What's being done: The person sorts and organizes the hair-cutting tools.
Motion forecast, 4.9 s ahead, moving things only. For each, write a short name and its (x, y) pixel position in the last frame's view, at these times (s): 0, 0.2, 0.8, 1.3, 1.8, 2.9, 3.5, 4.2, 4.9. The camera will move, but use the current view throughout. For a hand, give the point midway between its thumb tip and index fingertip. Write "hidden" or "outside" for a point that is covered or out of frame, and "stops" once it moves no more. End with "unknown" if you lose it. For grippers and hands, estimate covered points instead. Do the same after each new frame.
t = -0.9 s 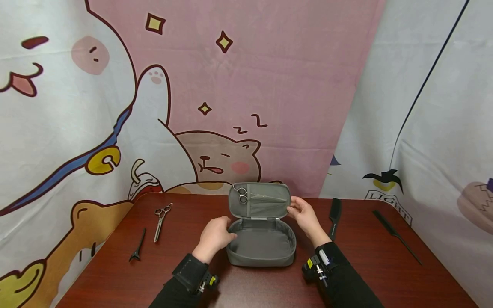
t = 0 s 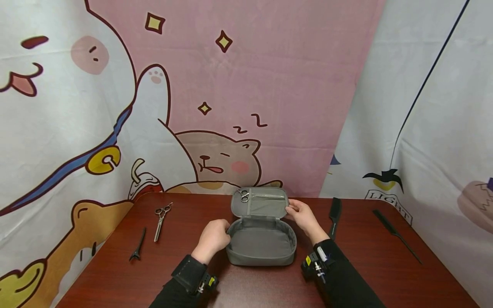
left hand: (229, 237) (229, 237) (230, 238) (231, 238) (222, 226) (178, 216) (167, 222) (162, 226) (159, 227)
right hand: (288, 205) (288, 207) (289, 212) (289, 215) (292, 217) (286, 217) (274, 227) (263, 233) (251, 239)

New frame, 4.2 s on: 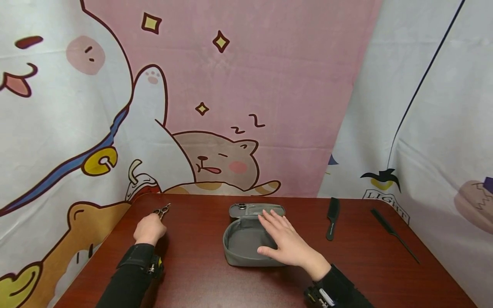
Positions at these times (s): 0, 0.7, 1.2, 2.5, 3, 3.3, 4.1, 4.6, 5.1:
silver thinning shears: (159, 218) (159, 218) (160, 221) (192, 211) (212, 215) (221, 219) (235, 225) (239, 228) (241, 229)
left hand: (160, 228) (157, 229) (158, 231) (192, 222) (213, 227) (221, 230) (234, 238) (238, 242) (240, 243)
right hand: (261, 234) (249, 240) (241, 241) (234, 226) (238, 219) (239, 218) (242, 218) (243, 222) (244, 223)

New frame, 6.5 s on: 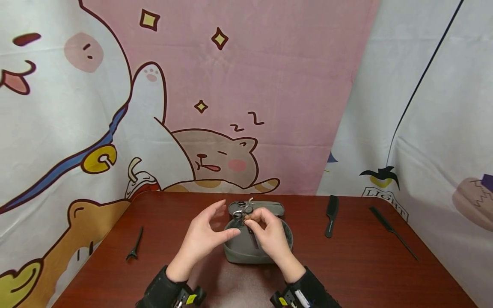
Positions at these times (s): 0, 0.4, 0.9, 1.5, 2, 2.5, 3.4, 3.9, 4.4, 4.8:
silver thinning shears: (250, 225) (249, 227) (248, 227) (248, 228) (248, 228) (249, 230) (248, 231) (245, 232) (237, 232) (233, 230)
left hand: (234, 216) (242, 214) (244, 216) (242, 220) (241, 224) (241, 226) (239, 227) (235, 226) (226, 225) (220, 224)
right hand: (250, 223) (248, 226) (246, 228) (245, 229) (244, 231) (244, 233) (242, 233) (244, 226) (256, 219) (268, 213)

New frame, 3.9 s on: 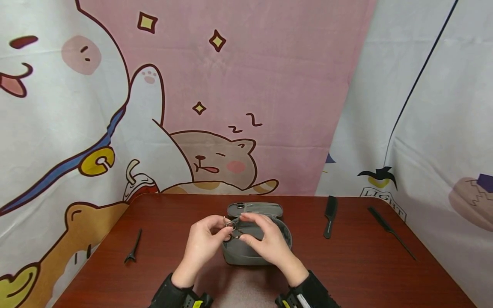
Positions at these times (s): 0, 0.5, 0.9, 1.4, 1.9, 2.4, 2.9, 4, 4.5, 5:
silver thinning shears: (243, 234) (236, 233) (231, 232) (226, 228) (218, 226) (213, 223) (209, 220) stops
left hand: (234, 228) (225, 226) (219, 225) (210, 223) (202, 220) (197, 220) (192, 220) stops
right hand: (243, 227) (255, 220) (267, 214) (277, 211) (282, 208) (286, 204) (288, 202) (285, 209) (284, 211) (283, 213)

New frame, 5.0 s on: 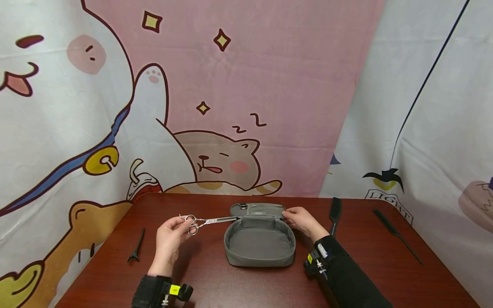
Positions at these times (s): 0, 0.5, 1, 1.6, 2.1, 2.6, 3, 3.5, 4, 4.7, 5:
silver thinning shears: (210, 222) (209, 220) (214, 215) (219, 211) (220, 210) (221, 211) (222, 210) (229, 210) (238, 211) (246, 211) (250, 212)
left hand: (194, 221) (193, 221) (198, 217) (204, 213) (204, 212) (207, 212) (209, 211) (215, 210) (223, 210) (226, 211) (231, 210)
right hand: (286, 214) (286, 212) (287, 208) stops

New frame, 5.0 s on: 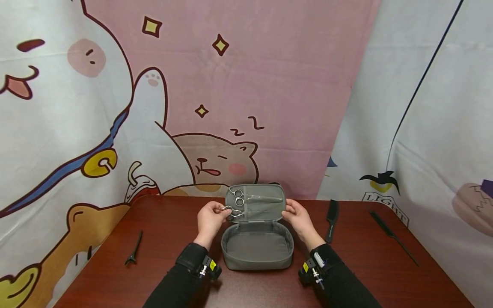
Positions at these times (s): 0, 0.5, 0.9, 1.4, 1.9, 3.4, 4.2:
left hand: (229, 212) (233, 211) (237, 211) (235, 210) (231, 213) (228, 240) (228, 241)

